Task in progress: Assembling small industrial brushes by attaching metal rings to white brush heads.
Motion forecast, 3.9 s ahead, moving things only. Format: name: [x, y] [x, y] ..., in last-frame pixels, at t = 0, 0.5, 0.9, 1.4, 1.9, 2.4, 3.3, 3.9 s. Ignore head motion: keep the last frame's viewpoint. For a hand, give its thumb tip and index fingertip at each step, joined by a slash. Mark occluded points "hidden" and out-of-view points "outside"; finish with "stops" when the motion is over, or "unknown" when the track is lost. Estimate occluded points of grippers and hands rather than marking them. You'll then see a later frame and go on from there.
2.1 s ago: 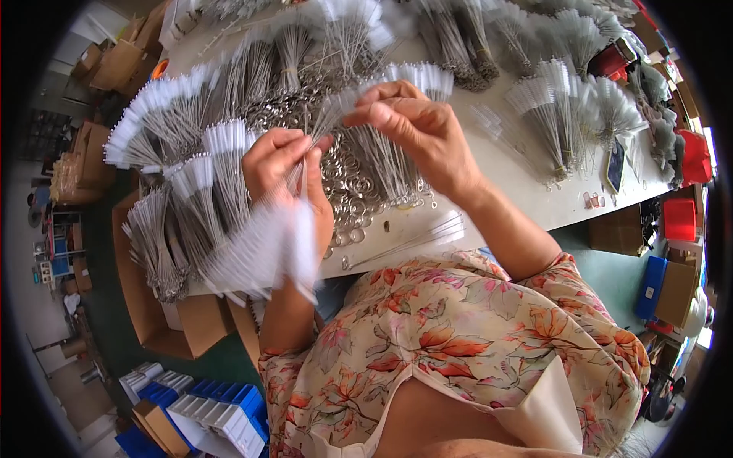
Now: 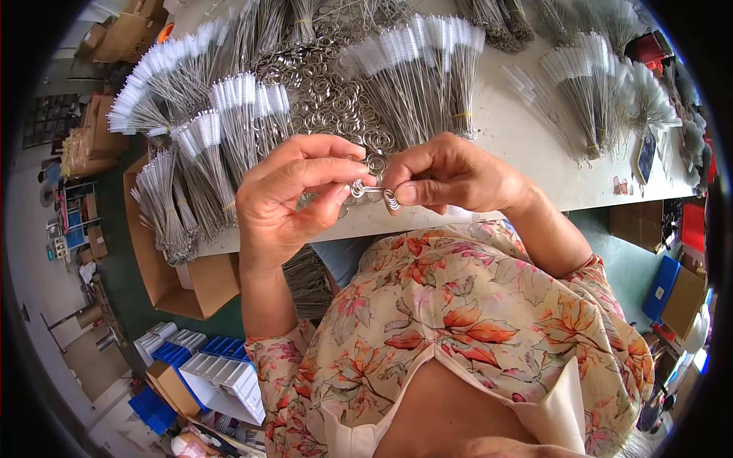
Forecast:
bunch of white wire brushes: [418, 200] [370, 157] [366, 158] [375, 152] [358, 140] [338, 144] hidden hidden
bunch of thin white wire brushes: [357, 190] [350, 151] [349, 154] [360, 148] [361, 137] [334, 147] hidden hidden
metal ring: [371, 189] [341, 143] [323, 128] [339, 120] [326, 122] [326, 129] hidden hidden
left hand: [343, 184]/[355, 167] [331, 152]/[320, 111] [303, 151]/[314, 80] [318, 139]/[331, 83] [299, 100]/[315, 91] [303, 123]/[315, 115] [307, 260]/[308, 259] [308, 259]/[310, 255]
right hand: [398, 201]/[393, 205] [370, 148]/[352, 139] [370, 133]/[359, 119] [373, 128]/[358, 114] [371, 121]/[362, 123] [352, 129]/[351, 128] [373, 178]/[372, 172] [384, 163]/[380, 155]

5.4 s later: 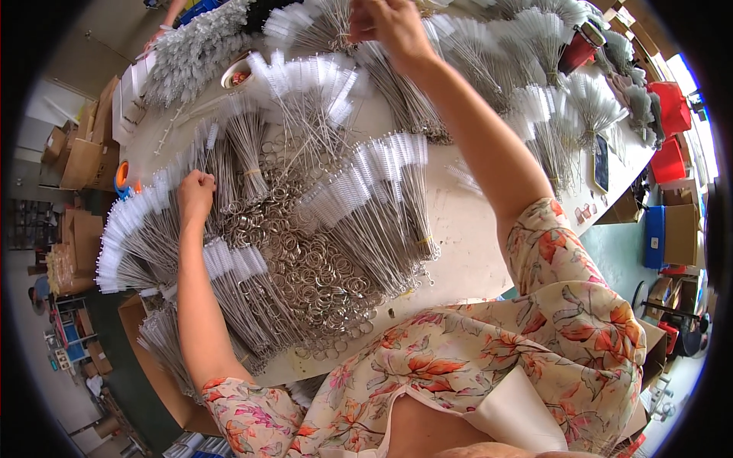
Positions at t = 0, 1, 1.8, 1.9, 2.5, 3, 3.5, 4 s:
bunch of thin white wire brushes: hidden [169, 166] [200, 246] [211, 240] [324, 332] [416, 283] [462, 265] [468, 259]
left hand: [212, 174]/[207, 182] [184, 191]/[187, 185] [212, 281]/[229, 276] [227, 279]/[242, 270] [331, 280]/[326, 276] [396, 382]/[346, 291] [381, 300]/[367, 295] [301, 227]/[293, 226]
right hand: outside/[346, 1] [431, 7]/[431, 18] outside outside [357, 245]/[340, 238] [360, 343]/[354, 336] [412, 309]/[410, 304] [421, 280]/[416, 279]

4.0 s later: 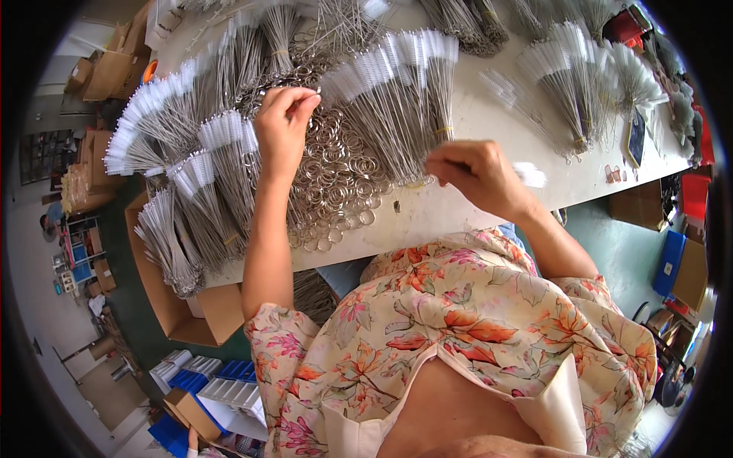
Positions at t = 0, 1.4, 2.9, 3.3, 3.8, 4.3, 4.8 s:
bunch of thin white wire brushes: [493, 174] [396, 190] [335, 214] [424, 194] [411, 206] stops
metal ring: [316, 93] [324, 193] [303, 205] [328, 227] [353, 248] stops
left hand: [319, 98]/[311, 97] [313, 238]/[285, 187] [301, 233]/[245, 195] [272, 171]/[267, 168] [252, 171]/[253, 162] [186, 234]/[185, 238] [177, 231]/[177, 235]
right hand: [439, 168]/[434, 167] [336, 247]/[326, 241] [310, 226]/[312, 225] [365, 230]/[357, 228] [402, 93]/[410, 87] [523, 35]/[510, 35] [533, 99]/[537, 96]

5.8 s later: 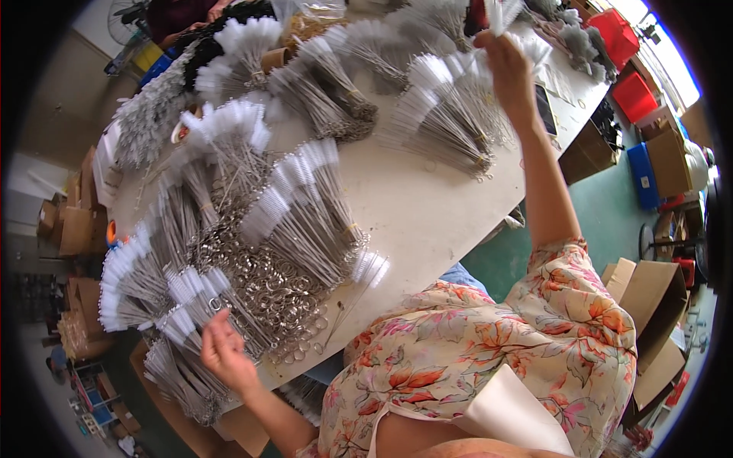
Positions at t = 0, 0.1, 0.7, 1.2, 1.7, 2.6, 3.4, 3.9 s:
bunch of thin white wire brushes: [355, 292] [355, 292] [355, 292] [355, 292] [355, 294] [287, 331] [268, 318] [272, 324]
metal ring: [317, 348] [317, 348] [317, 348] [317, 348] [318, 348] [282, 336] [251, 330] [254, 334]
bunch of white wire brushes: [495, 29] [410, 65] [318, 326] [297, 322] [476, 203] [309, 331] [276, 335] [278, 334]
left hand: [212, 323]/[221, 310] [250, 300]/[249, 282] [304, 296]/[297, 287] [281, 346]/[251, 305] [317, 344]/[311, 347] [274, 339]/[268, 328] [257, 334]/[233, 320] [253, 338]/[236, 322]
right hand: [485, 46]/[474, 45] [393, 106]/[374, 92] [268, 242]/[256, 256] [277, 329]/[282, 328] [425, 225]/[424, 223] [298, 336]/[297, 333] [258, 329]/[260, 327] [274, 336]/[269, 326]

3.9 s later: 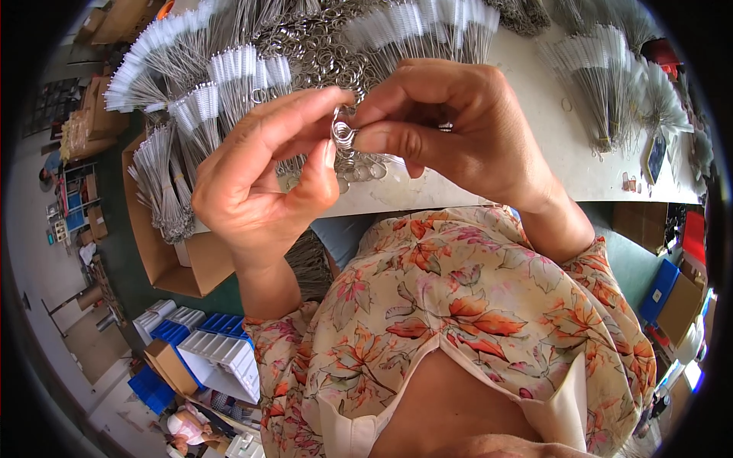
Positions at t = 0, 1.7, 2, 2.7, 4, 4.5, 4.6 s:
bunch of thin white wire brushes: [346, 135] [300, 282] hidden hidden hidden hidden hidden
metal ring: [338, 123] [272, 282] hidden hidden hidden hidden hidden
bunch of white wire brushes: [372, 143] [273, 307] hidden hidden hidden hidden hidden
bunch of white wire brushes: hidden hidden hidden hidden [161, 16] outside outside
left hand: [325, 133]/[323, 89] [260, 262]/[269, 260] [320, 232]/[319, 230] [235, 251]/[232, 246] [177, 21]/[177, 29] outside outside
right hand: [368, 143]/[362, 127] [380, 146]/[375, 137] [394, 156]/[390, 151] [398, 140]/[393, 135] outside outside outside

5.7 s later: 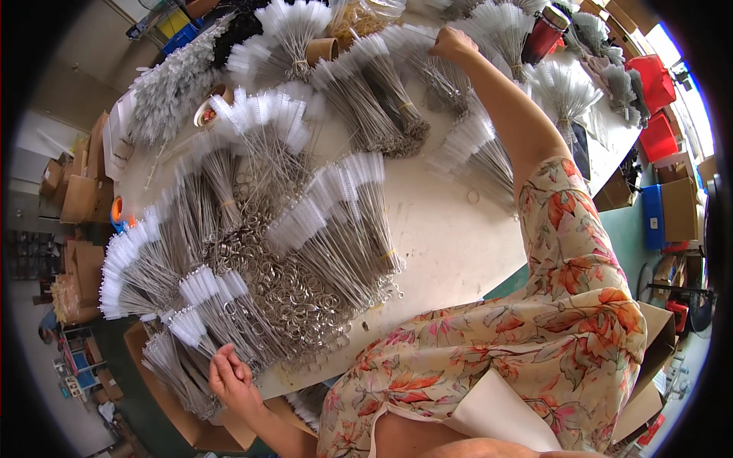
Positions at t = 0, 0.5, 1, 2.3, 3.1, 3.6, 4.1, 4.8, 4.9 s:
bunch of white wire brushes: [200, 340] [224, 281] [383, 343] [464, 267] [341, 347] [348, 347] [304, 377] [300, 375] [303, 367]
metal ring: hidden hidden hidden [334, 296] [290, 343] [297, 376] [288, 374] [282, 371] [291, 365]
left hand: [215, 356]/[229, 347] [272, 297]/[274, 276] [366, 307]/[364, 306] [338, 301]/[330, 299] [281, 347]/[280, 337] [296, 377]/[285, 363] [294, 379]/[269, 375] [284, 376]/[271, 359] [294, 371]/[282, 351]
right hand: [431, 46]/[440, 42] [341, 87]/[323, 96] [353, 253]/[338, 264] [413, 289]/[414, 286] [307, 361]/[302, 359] [328, 378]/[316, 378] [294, 380]/[295, 378] [303, 379]/[300, 375] [313, 370]/[310, 365]

